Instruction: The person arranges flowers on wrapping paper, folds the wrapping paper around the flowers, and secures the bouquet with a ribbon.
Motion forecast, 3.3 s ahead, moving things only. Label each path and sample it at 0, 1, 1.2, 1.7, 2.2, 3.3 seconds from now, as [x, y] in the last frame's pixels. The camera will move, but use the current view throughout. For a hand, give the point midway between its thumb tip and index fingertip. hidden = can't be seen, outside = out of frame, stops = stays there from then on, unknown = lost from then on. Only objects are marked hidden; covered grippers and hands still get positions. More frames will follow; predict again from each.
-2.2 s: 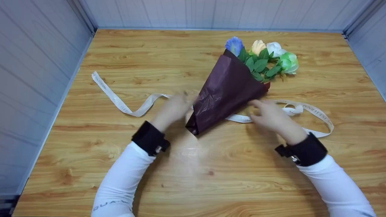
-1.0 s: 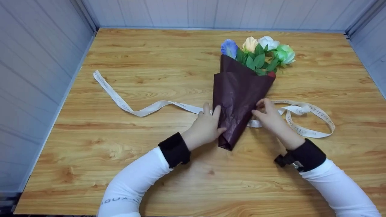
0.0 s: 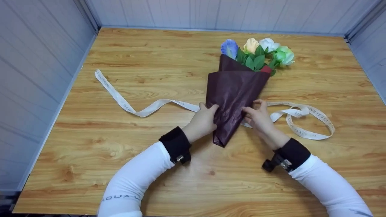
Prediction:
flower bouquet in maroon wrapping paper: [241, 88] [242, 85] [241, 84] [233, 91] [231, 91] hidden
left hand: [214, 113] [222, 106] [222, 109] [212, 83] [202, 77] unknown
right hand: [244, 103] [230, 103] [230, 107] [228, 114] [229, 115] unknown

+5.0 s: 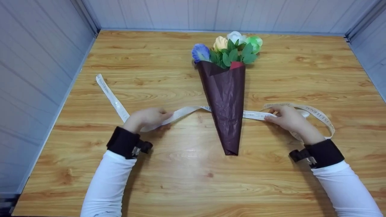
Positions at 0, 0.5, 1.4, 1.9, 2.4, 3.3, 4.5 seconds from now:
white printed ribbon: [207, 108] [206, 107] [248, 116] [248, 113] [242, 99] [236, 98] [232, 98]
left hand: [168, 115] [155, 121] [222, 79] [227, 80] [226, 80] [228, 82] [212, 91]
right hand: [264, 115] [269, 123] [280, 120] [285, 99] [238, 73] [226, 82] [234, 77]

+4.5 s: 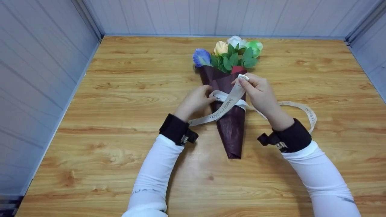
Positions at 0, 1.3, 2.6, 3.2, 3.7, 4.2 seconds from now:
white printed ribbon: [232, 101] [231, 105] [230, 106] [228, 107] [222, 109] [219, 112]
left hand: [212, 94] [196, 70] [150, 28] [205, 60] [260, 142] [263, 151]
right hand: [234, 81] [242, 83] [242, 82] [240, 83] [239, 81] [234, 84]

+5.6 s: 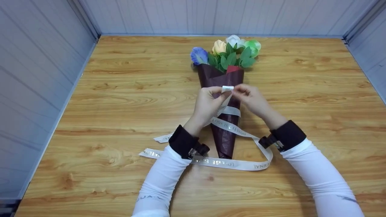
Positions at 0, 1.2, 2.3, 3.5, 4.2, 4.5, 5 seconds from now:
white printed ribbon: [222, 112] [225, 108] [233, 99] [228, 102] stops
left hand: [230, 91] [228, 95] [229, 97] [220, 90] [209, 86] [207, 85] [193, 81]
right hand: [226, 94] [227, 110] [244, 87] [253, 85] [254, 85] [255, 85] [260, 86]

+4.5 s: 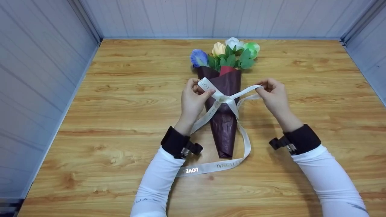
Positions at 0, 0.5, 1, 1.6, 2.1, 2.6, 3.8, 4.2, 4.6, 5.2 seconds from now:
white printed ribbon: [227, 99] [227, 99] [230, 101] [227, 104] [224, 102] [226, 101] [222, 109] [220, 110] [224, 105] [219, 111]
left hand: [207, 86] [193, 82] [189, 91] [173, 89] [165, 95] [165, 90] [147, 85] [144, 84] [142, 86] [138, 89]
right hand: [254, 85] [259, 86] [266, 86] [269, 86] [278, 87] [289, 81] unknown

